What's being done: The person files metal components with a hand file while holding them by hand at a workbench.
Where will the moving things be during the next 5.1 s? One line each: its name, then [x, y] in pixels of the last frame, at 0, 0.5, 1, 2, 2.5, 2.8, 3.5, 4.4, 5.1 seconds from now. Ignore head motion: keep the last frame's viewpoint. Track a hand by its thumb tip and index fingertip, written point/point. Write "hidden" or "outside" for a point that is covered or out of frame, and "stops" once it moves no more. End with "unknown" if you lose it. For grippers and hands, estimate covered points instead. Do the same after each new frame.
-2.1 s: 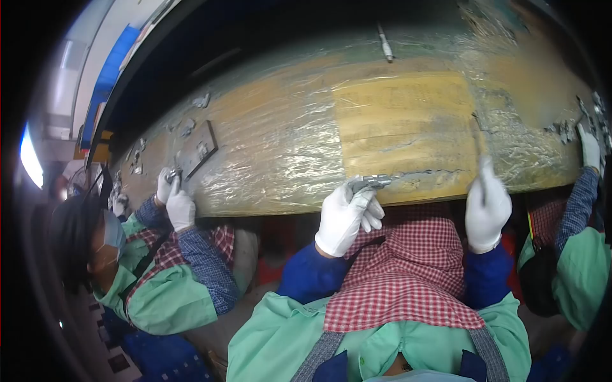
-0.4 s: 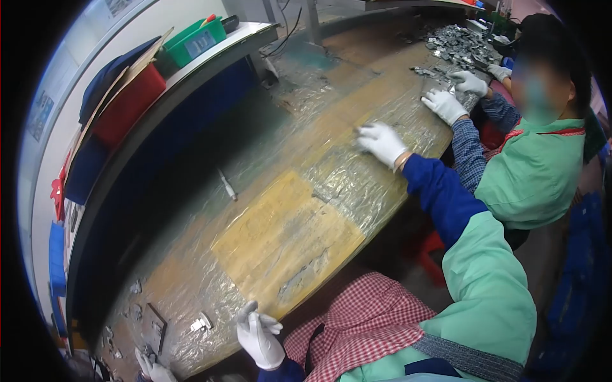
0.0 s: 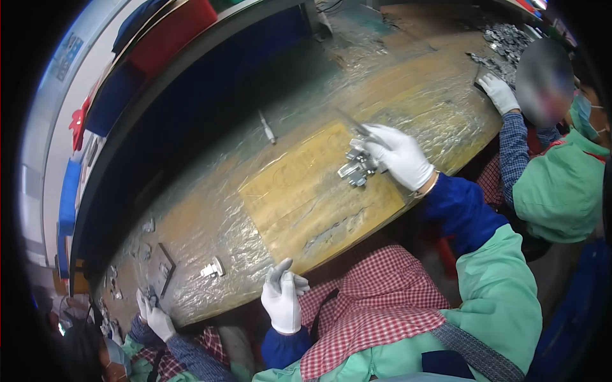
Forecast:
flat metal hand file: [352, 122] [318, 183] [282, 249] [287, 232] [292, 229] [274, 230] [305, 274] [324, 267] [325, 268]
silver metal component: [361, 147] [332, 200] [300, 255] [297, 256] [299, 256] [298, 254] [293, 264] [295, 260] [297, 261]
silver metal component: [369, 164] [358, 178] [376, 162] stops
left hand: [286, 272]/[286, 261] [305, 274]/[306, 261] [311, 268]/[292, 243] [293, 261]/[289, 251] [293, 261]/[288, 252] [298, 265]/[288, 256] [297, 271]/[289, 260] [297, 267]/[285, 258] [301, 266]/[288, 256]
right hand: [367, 146]/[362, 130] [344, 155]/[348, 149] [302, 263]/[300, 250] [314, 252]/[297, 234] [320, 249]/[304, 233] [307, 250]/[291, 226] [343, 290]/[318, 274] [359, 284]/[335, 271] [358, 281]/[337, 269]

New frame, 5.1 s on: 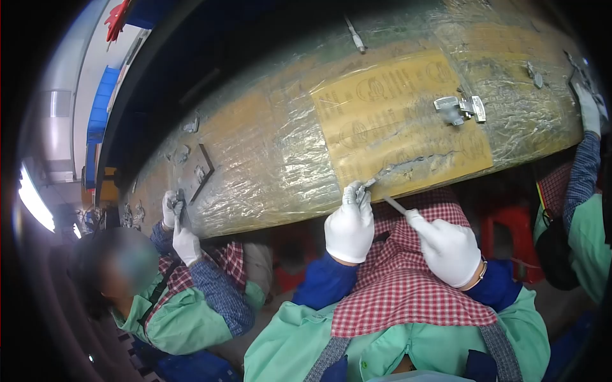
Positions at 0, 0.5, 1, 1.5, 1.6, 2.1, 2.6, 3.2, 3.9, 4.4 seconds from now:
flat metal hand file: [396, 206] [353, 172] [362, 184] [354, 189] [336, 188] [340, 186] [333, 198] [361, 172] [410, 198] [389, 180]
silver metal component: [363, 189] [362, 194] [368, 187] [369, 187] [366, 188] [365, 186] [367, 187] [375, 178] [376, 180] [386, 172]
left hand: [365, 197]/[355, 181] [370, 199]/[364, 187] [370, 197]/[372, 191] [368, 199]/[370, 195] [371, 200]/[370, 194] [370, 200]/[368, 191] [371, 194]/[371, 190] [375, 191]/[370, 189] [376, 187]/[370, 189] [380, 192]/[375, 187]
right hand: [425, 233]/[409, 212] [370, 199]/[374, 188] [397, 224]/[384, 189] [385, 214]/[370, 199] [366, 210]/[354, 196] [373, 211]/[359, 193] [373, 223]/[356, 206] [393, 208]/[378, 184] [443, 235]/[423, 211] [419, 209]/[396, 189]

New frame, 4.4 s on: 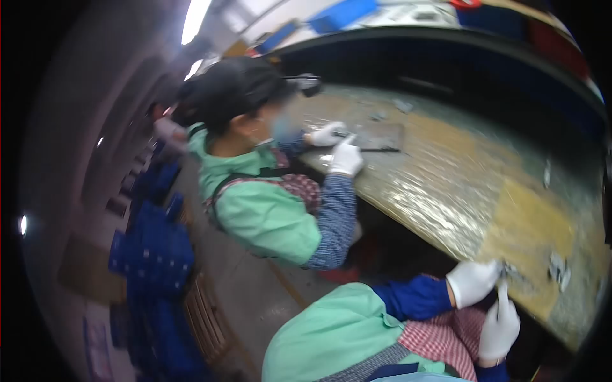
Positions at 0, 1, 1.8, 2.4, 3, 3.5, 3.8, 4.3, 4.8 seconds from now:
flat metal hand file: [504, 274] [544, 269] [562, 263] [561, 274] [507, 260] [497, 269] [503, 265] [497, 273] [505, 245]
silver metal component: [506, 268] [434, 200] stops
silver metal component: [564, 276] [564, 276] [557, 282] [553, 295] [486, 267] stops
left hand: [494, 276]/[494, 271] [465, 240]/[468, 233] [486, 277]/[493, 269] [492, 282]/[500, 269] [481, 268]/[489, 255] [478, 266]/[491, 256] [479, 263]/[491, 255] [478, 264]/[490, 257] [482, 270]/[488, 258]
right hand: [500, 305]/[504, 282] [540, 290]/[543, 286] [555, 292]/[560, 286] [552, 298]/[556, 302] [502, 290]/[515, 267] [491, 302]/[501, 277] [496, 302]/[505, 278] [486, 310]/[499, 284] [506, 274]/[516, 253]

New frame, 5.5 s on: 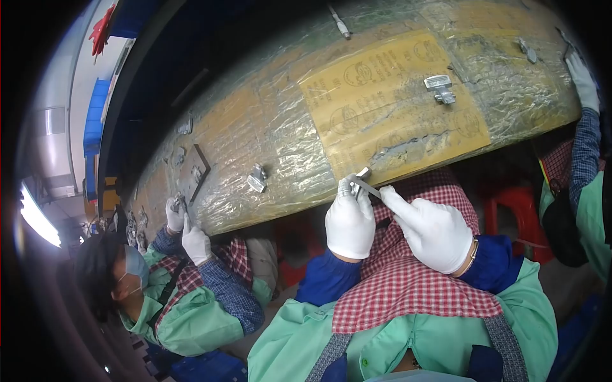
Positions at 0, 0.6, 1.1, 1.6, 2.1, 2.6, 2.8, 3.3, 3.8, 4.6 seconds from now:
flat metal hand file: [367, 187] [374, 188] [352, 176] [368, 184] [401, 182] [354, 144] [348, 149] [367, 188] [351, 180] [336, 182]
silver metal component: [359, 181] [359, 178] [361, 180] [361, 178] [363, 180] [369, 172] [367, 176] [366, 171] stops
left hand: [361, 190]/[354, 175] [357, 190]/[347, 172] [360, 189]/[349, 175] [362, 188]/[351, 175] [363, 181]/[350, 175] [369, 183]/[363, 172] [368, 182]/[370, 177] [363, 188]/[370, 185] [361, 184]/[361, 178] [367, 187]/[360, 174]
right hand: [402, 220]/[387, 190] [413, 225]/[394, 194] [392, 215]/[372, 183] [409, 219]/[386, 189] [417, 207]/[418, 172] [374, 171]/[375, 159] [376, 175]/[372, 161] [404, 214]/[384, 191] [393, 207]/[373, 188] [373, 206]/[352, 186]

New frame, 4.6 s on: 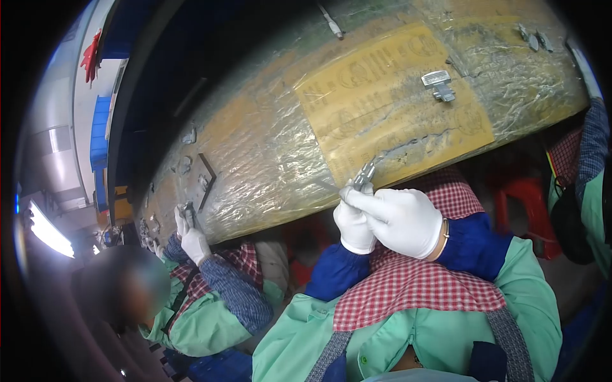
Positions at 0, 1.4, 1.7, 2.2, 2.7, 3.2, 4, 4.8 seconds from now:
flat metal hand file: [335, 190] [401, 181] [354, 155] [430, 71] [360, 141] [370, 163] [378, 175] [319, 177]
silver metal component: [362, 177] [364, 166] [367, 157] [225, 168] stops
silver metal component: [438, 84] [438, 84] [438, 84] [437, 84] [383, 174] [364, 174] [369, 175] [352, 197]
left hand: [369, 191]/[361, 178] [372, 171]/[367, 173] [371, 173]/[367, 173] [253, 187]/[254, 191] [405, 184]/[374, 155] [362, 182]/[350, 164] [359, 181]/[359, 167] [360, 199]/[352, 191]
right hand: [373, 212]/[350, 193] [439, 217]/[415, 191] [393, 189]/[373, 161] [448, 119]/[450, 82] [387, 170]/[395, 168] [406, 197]/[391, 170] [411, 210]/[394, 180] [365, 195]/[345, 168]

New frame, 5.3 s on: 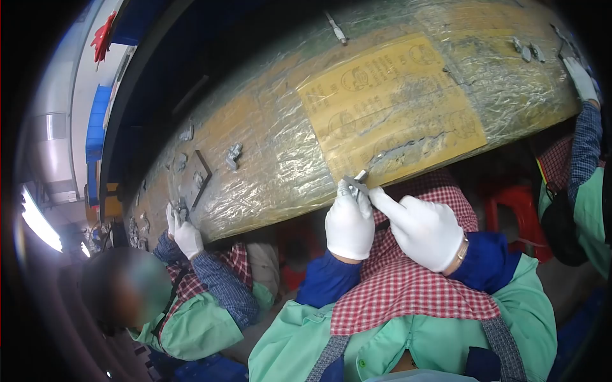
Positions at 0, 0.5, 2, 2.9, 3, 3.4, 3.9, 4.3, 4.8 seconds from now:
flat metal hand file: [358, 184] [355, 182] [357, 144] [326, 186] [323, 191] [327, 183] [344, 160] [358, 165] [390, 174]
silver metal component: [357, 181] [358, 181] [365, 179] [355, 178] [355, 178] [353, 176] [359, 162] [364, 161] [365, 162]
left hand: [364, 191]/[351, 178] [362, 190]/[353, 178] [370, 181]/[358, 171] [360, 192]/[359, 181] [359, 191]/[356, 181] [358, 191]/[357, 181] [362, 174]/[358, 177] stops
right hand: [397, 216]/[375, 191] [394, 216]/[373, 190] [378, 166]/[380, 163] [362, 208]/[345, 193] [359, 212]/[340, 195] [362, 208]/[344, 189] [383, 194]/[361, 167] [398, 199]/[374, 173] [428, 212]/[405, 186]

